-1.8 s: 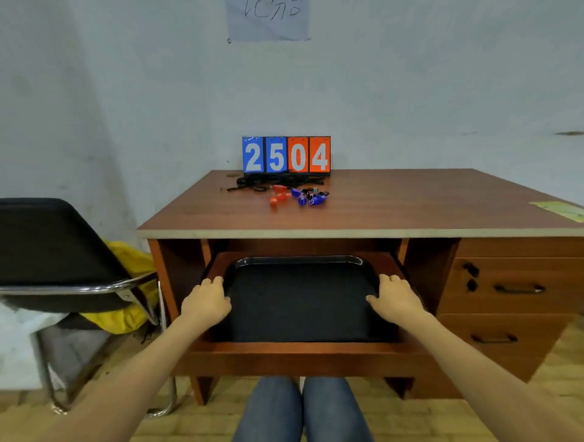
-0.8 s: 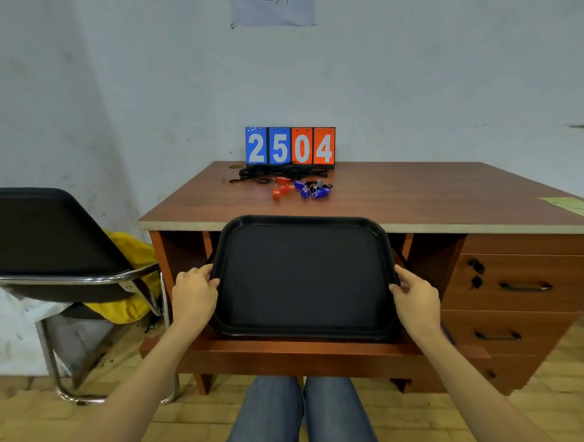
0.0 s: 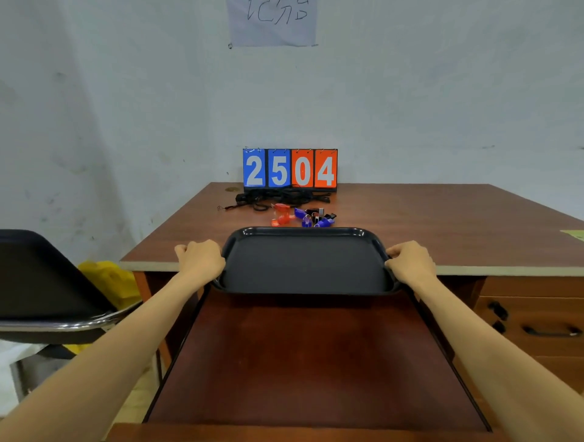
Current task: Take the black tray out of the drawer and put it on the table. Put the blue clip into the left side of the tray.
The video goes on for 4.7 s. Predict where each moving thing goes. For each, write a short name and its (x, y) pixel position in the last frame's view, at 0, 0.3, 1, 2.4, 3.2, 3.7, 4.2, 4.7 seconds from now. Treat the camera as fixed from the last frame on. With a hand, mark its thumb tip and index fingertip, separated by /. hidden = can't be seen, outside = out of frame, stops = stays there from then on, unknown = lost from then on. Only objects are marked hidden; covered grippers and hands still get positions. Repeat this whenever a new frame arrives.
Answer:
black tray: (306, 262) (304, 245) (297, 233) (299, 241) stops
blue whistle-shaped clip: (308, 222) (308, 222) (308, 222) (308, 222) (311, 212) (300, 167) (262, 208) (250, 226)
blue whistle-shaped clip: (325, 221) hidden hidden (317, 204) (331, 203) (330, 166) (298, 193) (287, 207)
left hand: (212, 256)/(215, 266) (219, 240)/(223, 248) (223, 231)/(227, 237) (302, 201)/(299, 196) (309, 205)/(310, 198) (302, 163)/(296, 152) (266, 203)/(261, 193) (252, 219)/(247, 215)
right hand: (393, 267)/(385, 262) (378, 246)/(368, 242) (361, 234)/(360, 228) (315, 204)/(315, 200) (331, 204)/(332, 201) (331, 166)/(334, 163) (299, 195)/(301, 192) (288, 208)/(289, 204)

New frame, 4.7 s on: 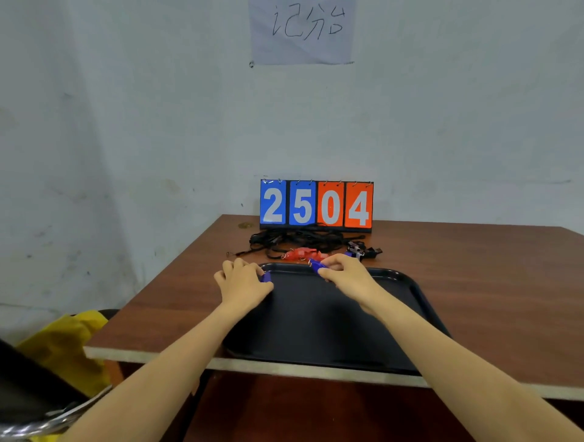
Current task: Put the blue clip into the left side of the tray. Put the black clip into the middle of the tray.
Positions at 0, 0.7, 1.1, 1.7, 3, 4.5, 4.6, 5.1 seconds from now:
blue whistle-shaped clip: (318, 267) (307, 269) (304, 267) (303, 267) (277, 272) (281, 275) stops
blue whistle-shaped clip: (349, 254) (349, 254) (349, 254) (349, 254) (349, 254) hidden hidden (343, 230)
black whistle-shaped clip: hidden hidden hidden hidden hidden (356, 247) (354, 248) (368, 227)
left hand: (270, 279)/(263, 271) (267, 278)/(268, 264) (272, 271)/(271, 255) (297, 256)/(303, 257) (265, 274)/(267, 266) (350, 251)/(340, 249) (348, 250)/(339, 249) (345, 232)/(338, 223)
right hand: (319, 269)/(320, 262) (309, 270)/(309, 262) (304, 271)/(306, 264) (299, 281)/(302, 259) (272, 275)/(283, 280) (353, 252)/(357, 248) (355, 252)/(354, 248) (372, 231)/(371, 215)

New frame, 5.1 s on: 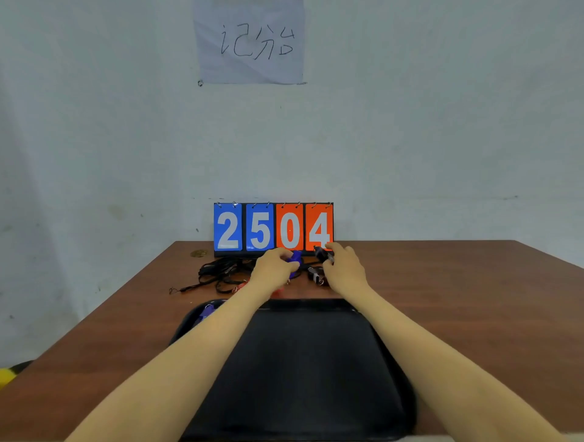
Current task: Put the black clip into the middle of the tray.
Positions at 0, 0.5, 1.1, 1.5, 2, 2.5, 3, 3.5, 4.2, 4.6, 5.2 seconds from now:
blue whistle-shaped clip: (296, 260) (265, 299) (260, 312) (252, 303) (249, 297) (253, 293) (249, 319) (252, 319) (248, 318) (241, 314) (244, 314)
black whistle-shaped clip: (323, 254) (308, 272) (284, 282) (287, 284) (288, 283) (290, 281) (294, 284) (293, 289) (279, 301) (272, 302) (265, 308)
left hand: (298, 261)/(291, 251) (266, 294)/(266, 289) (260, 310)/(259, 306) (251, 291)/(253, 287) (248, 284)/(246, 275) (257, 278)/(251, 281) (267, 302)/(240, 306) (241, 277)/(241, 279) (248, 317)/(257, 303) stops
right hand: (327, 259)/(326, 241) (312, 281)/(308, 270) (288, 293)/(286, 281) (291, 292)/(287, 281) (292, 291)/(289, 280) (294, 291)/(291, 279) (299, 293)/(297, 280) (298, 298)/(295, 285) (278, 311)/(281, 300) (263, 313)/(272, 307) (251, 316)/(269, 320)

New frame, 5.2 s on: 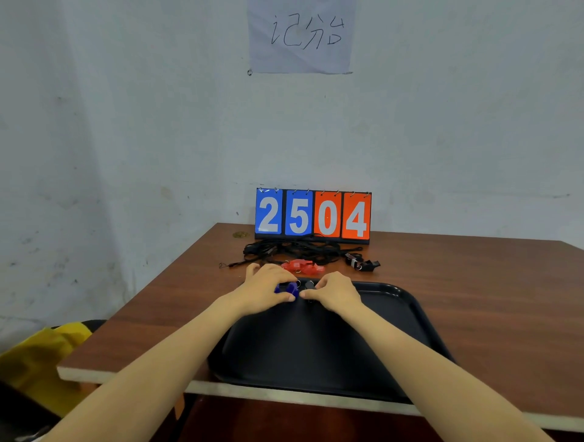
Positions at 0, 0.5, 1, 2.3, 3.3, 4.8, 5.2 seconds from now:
black whistle-shaped clip: (354, 261) (354, 261) (354, 261) (356, 270) (326, 287) (321, 291) (323, 294)
black whistle-shaped clip: (369, 266) (369, 266) (369, 266) (386, 273) (358, 271) (349, 278) (347, 277)
left hand: (294, 294)/(299, 278) (292, 296)/(298, 277) (343, 264)/(342, 257) (360, 274)/(360, 267) (336, 294)/(336, 276) (331, 296)/(328, 275) (338, 267)/(343, 259)
right hand: (299, 291)/(314, 297) (308, 276)/(321, 297) (376, 263)/(375, 260) (389, 273)/(392, 271) (360, 272)/(363, 263) (354, 282)/(357, 272) (352, 276)/(350, 272)

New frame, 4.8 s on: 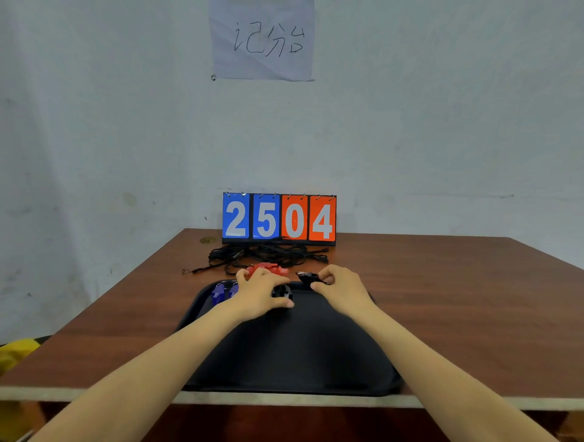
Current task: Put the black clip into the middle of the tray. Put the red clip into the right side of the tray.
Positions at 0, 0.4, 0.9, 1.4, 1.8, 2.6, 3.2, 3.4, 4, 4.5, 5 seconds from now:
black whistle-shaped clip: (309, 279) (305, 277) (308, 273) (301, 277) (300, 267) (304, 293) stops
red whistle-shaped clip: hidden hidden hidden hidden hidden hidden hidden hidden (259, 268) (263, 246) (310, 265)
red whistle-shaped clip: hidden hidden hidden hidden hidden hidden hidden hidden (276, 270) (293, 248) (332, 253)
left hand: (292, 297)/(291, 277) (296, 269)/(302, 260) (301, 265)/(305, 266) (304, 268)/(310, 264) (301, 256)/(310, 259) (290, 283)/(289, 278) (285, 275)/(285, 269) (262, 258)/(266, 255) (259, 270)/(253, 267) (261, 247)/(264, 239) (303, 259)/(306, 253)
right hand: (312, 282)/(317, 273) (308, 277)/(308, 273) (302, 282)/(311, 272) (306, 286)/(304, 271) (306, 281)/(301, 268) (296, 297)/(309, 292) (300, 293)/(312, 284) (297, 264)/(298, 258) (280, 271)/(279, 268) (296, 247)/(298, 244) (334, 253)/(333, 250)

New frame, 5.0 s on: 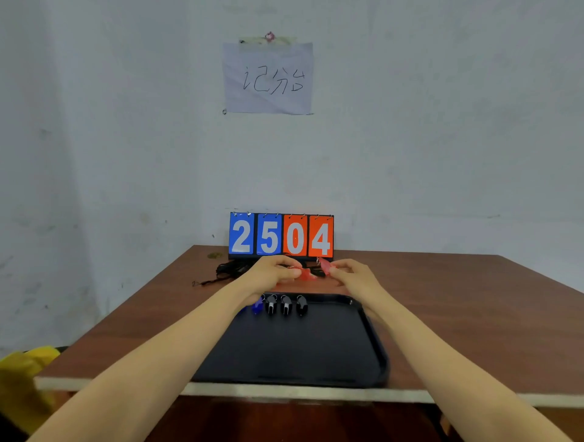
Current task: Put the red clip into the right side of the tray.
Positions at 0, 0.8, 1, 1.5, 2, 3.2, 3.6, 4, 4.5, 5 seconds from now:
red whistle-shaped clip: (306, 275) (319, 311) stops
red whistle-shaped clip: (326, 266) (333, 288) (336, 290) (338, 293) (337, 295) (334, 299) (335, 305) stops
left hand: (300, 270)/(303, 265) (322, 296)/(314, 294) (321, 296)/(316, 288) (324, 314)/(327, 299) (324, 308)/(324, 295) (322, 287)/(321, 284) (323, 308)/(323, 296) (321, 309)/(324, 295) (306, 283)/(305, 270) (263, 276)/(263, 270)
right hand: (327, 265)/(327, 263) (338, 286)/(336, 282) (340, 289)/(338, 286) (343, 291)/(341, 287) (339, 290)/(341, 291) (332, 308)/(337, 299) (330, 307)/(340, 304) (329, 306)/(340, 307) (322, 285)/(323, 277) (282, 275)/(282, 269)

